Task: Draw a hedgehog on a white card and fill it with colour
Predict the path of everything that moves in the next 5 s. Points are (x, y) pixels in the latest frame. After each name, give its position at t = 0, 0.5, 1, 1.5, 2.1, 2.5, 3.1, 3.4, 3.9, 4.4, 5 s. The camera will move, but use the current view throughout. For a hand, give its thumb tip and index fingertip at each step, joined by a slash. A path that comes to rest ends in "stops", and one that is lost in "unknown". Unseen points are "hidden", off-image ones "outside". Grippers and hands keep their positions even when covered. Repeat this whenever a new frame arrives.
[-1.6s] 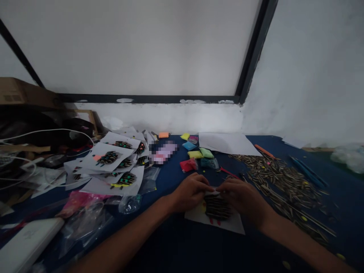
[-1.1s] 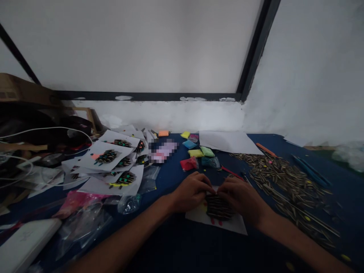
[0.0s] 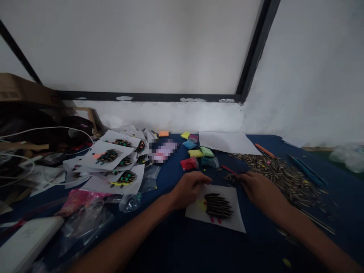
small clear bag of teal clay: (210, 162) (210, 162) (210, 162) (216, 159) (213, 162) (218, 163) (214, 165) (214, 166) (216, 165) (215, 170) (216, 171)
red clay packet: (188, 165) (193, 160) (197, 161) (197, 162) (199, 161) hidden hidden hidden hidden hidden hidden
left hand: (199, 183)/(212, 183) (192, 173)/(199, 166) (195, 171)/(201, 168) (196, 171)/(204, 168) (194, 167)/(202, 161) (202, 165)/(210, 162) (218, 166)/(215, 163) (219, 168)/(217, 163) (219, 170)/(219, 162) (218, 165)/(217, 165) (219, 168)/(215, 168)
right hand: (242, 181)/(236, 181) (234, 182)/(220, 182) (225, 165)/(224, 169) (221, 159)/(222, 154) (217, 157)/(217, 161) (232, 160)/(233, 165) (222, 163)/(225, 173) (220, 167)/(220, 172) (222, 162)/(229, 175) (220, 168)/(219, 172) (219, 166)/(221, 173)

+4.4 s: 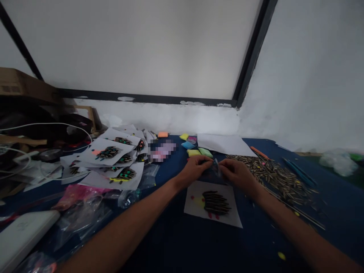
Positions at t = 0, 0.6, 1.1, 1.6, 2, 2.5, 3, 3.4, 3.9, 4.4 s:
left hand: (216, 163)/(215, 163) (217, 165)/(213, 166) (215, 164)/(216, 157) (215, 169)/(217, 157) (213, 160)/(216, 159) (213, 155)/(216, 157) (215, 166)/(216, 155) (212, 166)/(215, 156) (214, 161)/(212, 159) (216, 161)/(216, 162)
right hand: (217, 165)/(216, 170) (217, 163)/(219, 170) (219, 163)/(220, 167) (222, 162)/(229, 163) (219, 161)/(218, 165) (223, 158)/(224, 165) (220, 165)/(219, 165) (220, 164)/(215, 162) (220, 169)/(216, 167) (218, 169)/(212, 165)

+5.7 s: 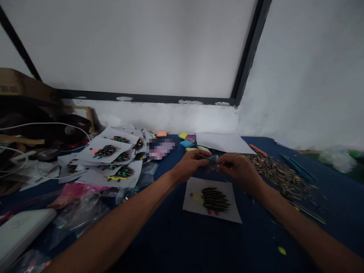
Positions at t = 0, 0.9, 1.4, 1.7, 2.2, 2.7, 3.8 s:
small clear bag of teal clay: (212, 163) (211, 162) (209, 163) (209, 163) (208, 165) (204, 169) (206, 169)
left hand: (213, 161)/(212, 156) (220, 162)/(211, 158) (217, 165)/(211, 161) (216, 164)/(210, 160) (212, 166)/(209, 162) (212, 159)/(214, 157) (221, 156)/(217, 162)
right hand: (218, 166)/(215, 166) (218, 163)/(212, 162) (216, 165)/(210, 166) (216, 164)/(211, 164) (217, 165)/(214, 166) (222, 154)/(222, 157) (217, 158)/(218, 154)

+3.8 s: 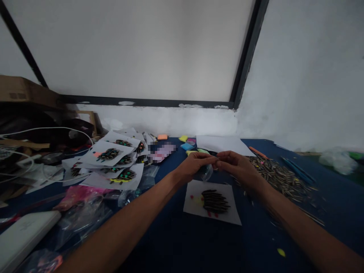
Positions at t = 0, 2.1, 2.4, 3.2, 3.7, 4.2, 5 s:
small clear bag of teal clay: (205, 171) (205, 179) (203, 179) (202, 176) (200, 175) (200, 175) (196, 176)
left hand: (220, 158)/(216, 165) (221, 159)/(220, 170) (220, 158)/(220, 169) (221, 164)/(220, 168) (220, 163)/(217, 170) (219, 163)/(216, 170) (207, 164)/(208, 171)
right hand: (216, 161)/(217, 157) (214, 166)/(216, 159) (214, 167)/(215, 161) (218, 161)/(218, 163) (217, 166)/(216, 165) (216, 166)/(216, 166) (216, 187)/(216, 189)

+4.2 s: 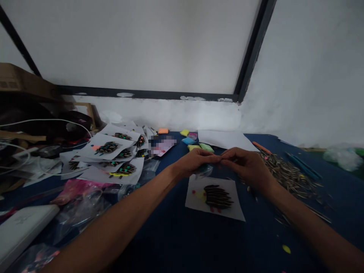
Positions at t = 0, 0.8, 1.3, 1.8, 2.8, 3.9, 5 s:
small clear bag of teal clay: (204, 171) (199, 171) (199, 172) (201, 171) (204, 169) (221, 161) (223, 164)
left hand: (224, 158)/(220, 165) (210, 159)/(211, 166) (212, 162)/(212, 168) unknown
right hand: (221, 160)/(220, 162) (220, 182)/(219, 184) (218, 185)/(216, 188) (218, 186)/(214, 189) (217, 175)/(218, 182) (230, 163)/(227, 161) (228, 165)/(226, 165)

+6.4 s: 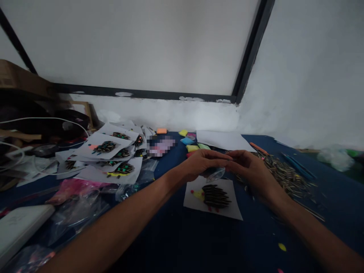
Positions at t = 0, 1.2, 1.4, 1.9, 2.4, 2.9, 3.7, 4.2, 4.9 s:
small clear bag of teal clay: (214, 173) (208, 168) (206, 168) (210, 170) (210, 175) (206, 171) (205, 172) (201, 174) (197, 178)
left hand: (229, 163)/(233, 160) (223, 156)/(220, 161) (222, 160)/(223, 157) (227, 158)/(222, 165) (226, 151)/(227, 165) (225, 149)/(231, 164) (226, 161)/(228, 168) (220, 162)/(218, 172) (212, 172)/(210, 178)
right hand: (224, 160)/(228, 157) (223, 160)/(223, 160) (224, 160)/(223, 160) (223, 161)/(222, 159) (223, 161)/(224, 159) (222, 165)/(223, 157) (227, 160)/(225, 159) (224, 170)/(224, 173) (222, 187)/(220, 190)

